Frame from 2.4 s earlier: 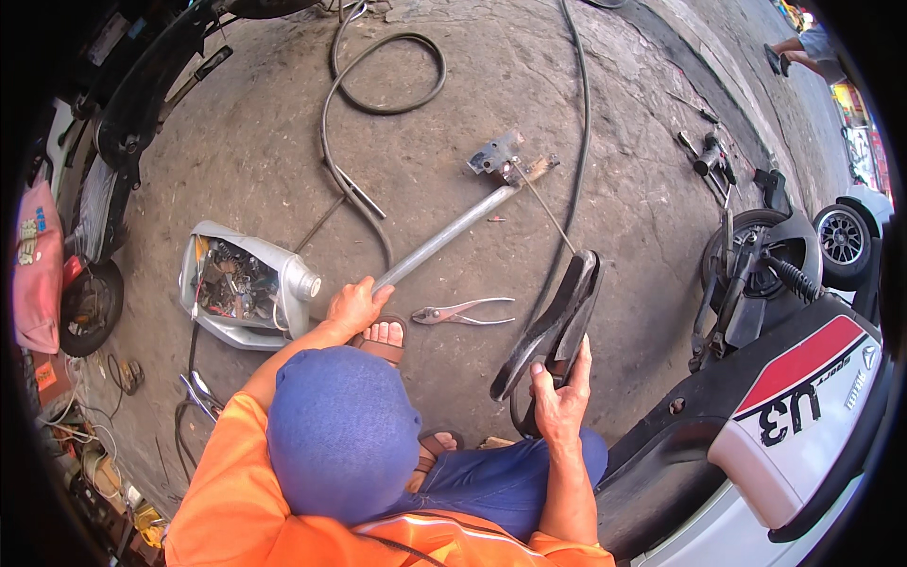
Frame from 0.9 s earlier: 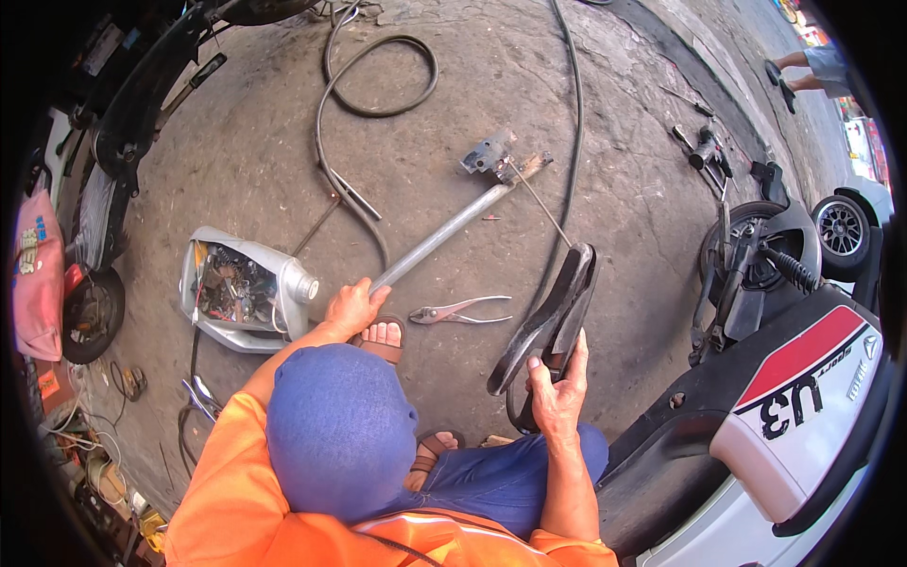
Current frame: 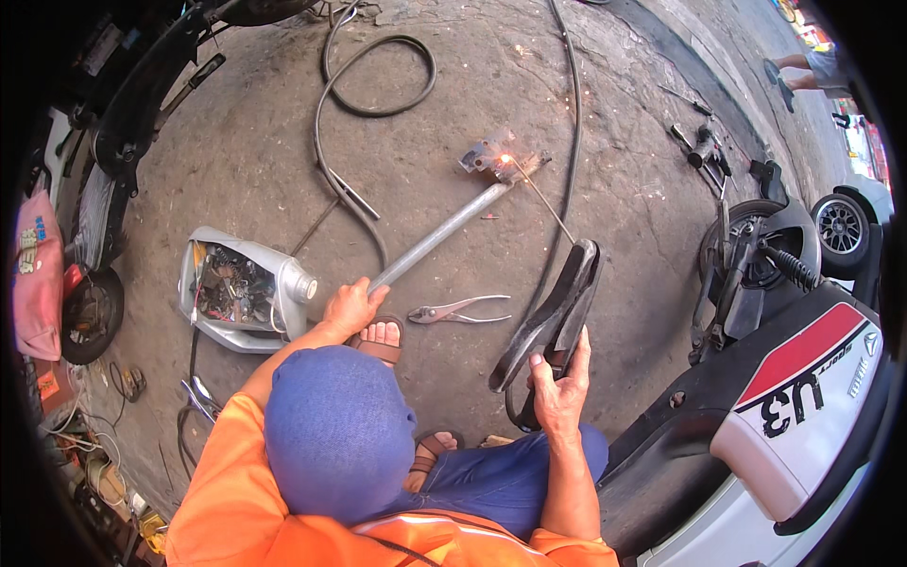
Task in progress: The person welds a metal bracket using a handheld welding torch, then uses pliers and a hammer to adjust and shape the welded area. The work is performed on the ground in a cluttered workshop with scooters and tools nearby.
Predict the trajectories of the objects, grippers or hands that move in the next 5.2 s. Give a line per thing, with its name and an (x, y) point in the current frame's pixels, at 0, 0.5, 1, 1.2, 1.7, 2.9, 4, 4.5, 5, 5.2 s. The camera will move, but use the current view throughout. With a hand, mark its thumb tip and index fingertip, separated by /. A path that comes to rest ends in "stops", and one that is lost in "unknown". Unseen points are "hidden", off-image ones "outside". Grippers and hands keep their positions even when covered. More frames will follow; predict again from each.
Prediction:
black welding electrode holder with rod: (564, 315) (563, 314) (560, 313) (568, 313) (562, 312) (567, 309) (564, 308) (615, 273) (580, 274) (587, 285)
right hand: (539, 358)/(579, 322) (534, 357)/(575, 321) (532, 355)/(571, 322) (539, 353)/(580, 320) (533, 355)/(572, 320) (536, 351)/(575, 318) (533, 351)/(571, 318) (601, 309)/(638, 274) (571, 306)/(602, 272) (495, 327)/(483, 287)

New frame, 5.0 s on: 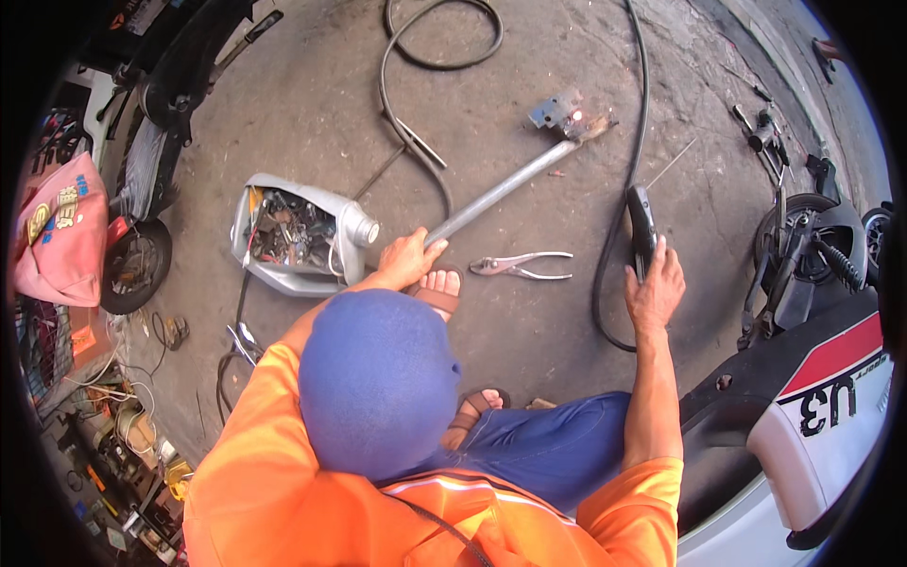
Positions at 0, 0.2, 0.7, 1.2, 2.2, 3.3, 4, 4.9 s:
long galvanized metal pipe: (482, 203) (480, 205) (484, 203) (489, 211) (488, 218) (469, 198) (438, 224) (401, 260)
metal bracket with holes: (556, 112) (556, 112) (556, 112) (556, 112) (556, 112) (586, 148) (579, 205) (707, 76)
silver slip-joint pliers: (514, 265) (514, 265) (523, 266) (538, 198) (546, 164) (604, 191) (596, 261) (738, 162)
left hand: (443, 243)/(422, 244) (441, 245)/(420, 246) (441, 246)/(420, 247) (441, 246)/(420, 250) (441, 253)/(418, 252) (431, 241)/(415, 234) (319, 320)/(309, 311) (768, 252)/(742, 289)
right hand: (631, 270)/(664, 238) (554, 286)/(545, 242) (533, 296)/(545, 285) (538, 227)/(541, 209) (529, 174)/(518, 188) (587, 219)/(580, 234) (574, 289)/(563, 313) (771, 223)/(699, 210)

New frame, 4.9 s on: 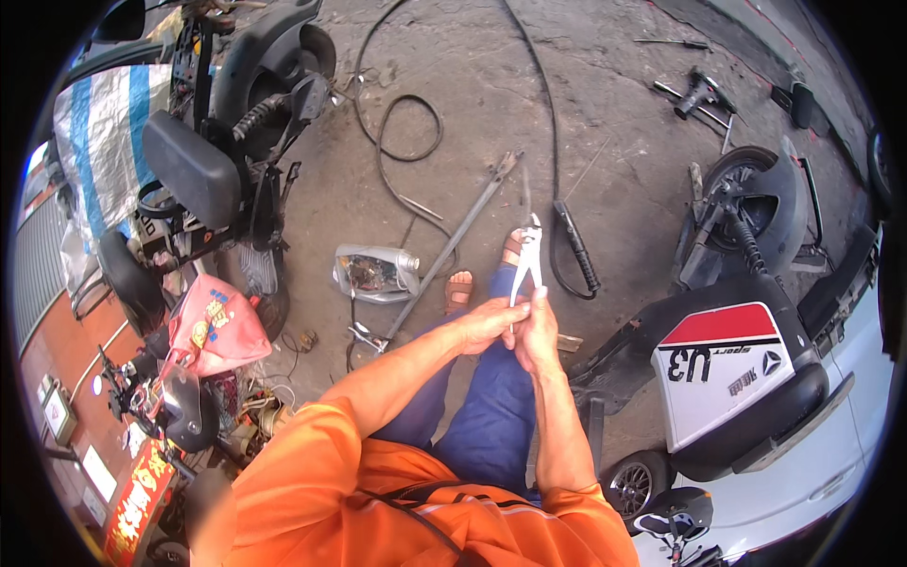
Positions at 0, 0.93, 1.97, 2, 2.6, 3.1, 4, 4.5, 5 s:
metal bracket with holes: (527, 196) (511, 234) (340, 417) (345, 430) (340, 441) (342, 427) (376, 408) (380, 379) (398, 390)
silver slip-joint pliers: (529, 259) (528, 276) (373, 430) (378, 443) (361, 447) (352, 428) (371, 396) (372, 365) (387, 366)
claw hammer with yellow label: hidden (415, 364) (415, 364) (415, 364) (415, 364) (415, 364) (415, 364) (415, 364) (439, 408)
left hand: (530, 305)/(538, 311) (541, 315)/(534, 329) (391, 435)/(399, 441) (392, 447)/(400, 453) (372, 460)/(373, 460) (361, 441)/(359, 439) (374, 413)/(370, 404) (366, 375)/(361, 372) (379, 378)/(372, 374)
right hand: (544, 287)/(523, 275) (522, 309)/(542, 286) (493, 318)/(498, 270) (508, 312)/(515, 268) (493, 423)/(507, 422) (481, 462)/(491, 456) (445, 432)/(443, 416) (415, 364)/(413, 353) (448, 407)/(459, 409)

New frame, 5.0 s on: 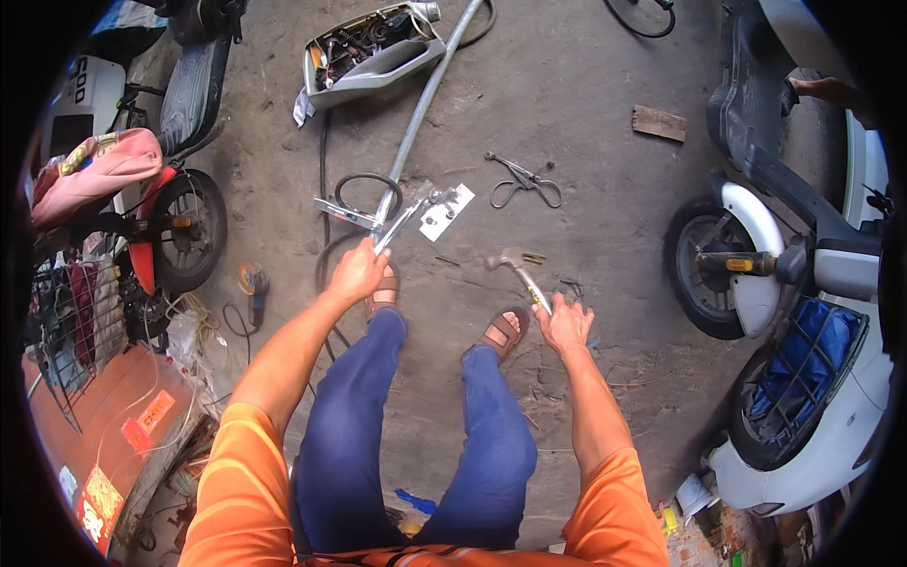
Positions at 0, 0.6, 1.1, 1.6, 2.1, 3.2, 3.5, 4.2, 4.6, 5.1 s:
metal bracket with holes: (445, 210) (515, 135) (495, 132) (495, 132) (495, 132) (490, 125) (491, 128) (494, 124) (496, 124) (502, 123)
silver slip-joint pliers: (401, 223) (472, 145) (467, 150) (462, 135) (451, 147) (479, 143) stops
claw hammer with yellow label: (531, 288) (594, 214) (552, 158) (536, 160) (535, 164) (522, 143) (524, 138) (522, 144) (522, 142) (511, 150)
left hand: (387, 252)/(370, 255) (458, 164)/(444, 164) (461, 163)/(465, 161) (458, 156)/(460, 136) (449, 165)/(453, 152) (475, 154)/(464, 163) stops
right hand: (537, 307)/(556, 305) (580, 237)/(594, 235) (554, 177)/(566, 164) (547, 184)/(558, 164) (531, 183)/(546, 166) (531, 167)/(540, 143) (532, 163)/(541, 139) (531, 169)/(539, 146) (529, 165)/(539, 145) (521, 172)/(528, 153)

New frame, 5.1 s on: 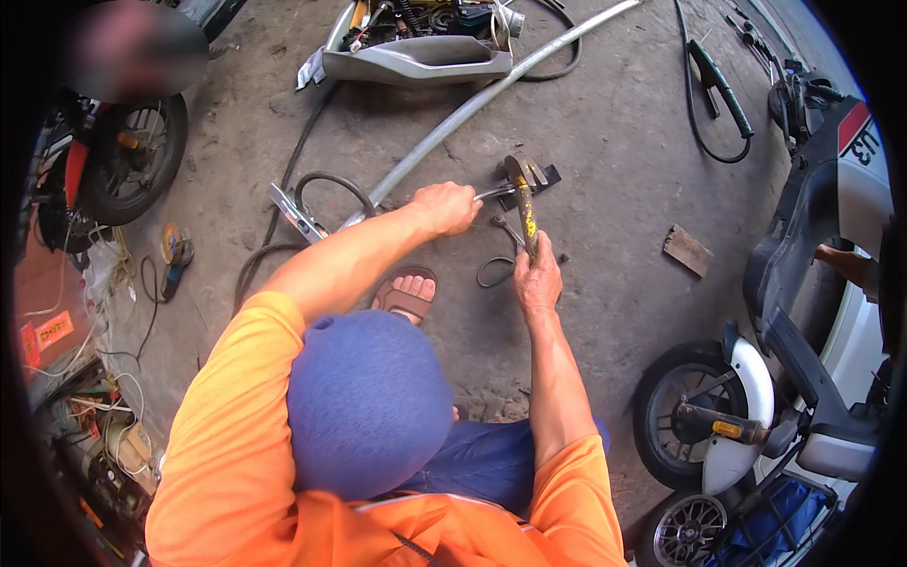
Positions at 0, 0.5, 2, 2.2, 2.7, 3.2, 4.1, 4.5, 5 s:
metal bracket with holes: (530, 183) (522, 181) (523, 177) (520, 176) (532, 177) (529, 178) (529, 178) (530, 177) (539, 165)
silver slip-joint pliers: (490, 194) (490, 195) (495, 190) (490, 188) (494, 194) (462, 191) (472, 213) (480, 205) (492, 201)
claw hammer with yellow label: (529, 221) (533, 220) (548, 207) (547, 199) (573, 237) (584, 281) stops
left hand: (479, 206)/(462, 205) (476, 206)/(460, 205) (479, 202)/(461, 196) (474, 201)/(458, 195) (475, 206)/(456, 201) (456, 207)/(440, 214) (462, 227)/(443, 233) (472, 217)/(451, 220) (481, 216)/(469, 219)
right hand: (523, 250)/(540, 230) (523, 247)/(539, 228) (542, 238)/(561, 218) (545, 233)/(561, 210) (555, 245)/(565, 243) (569, 285)/(567, 297) stops

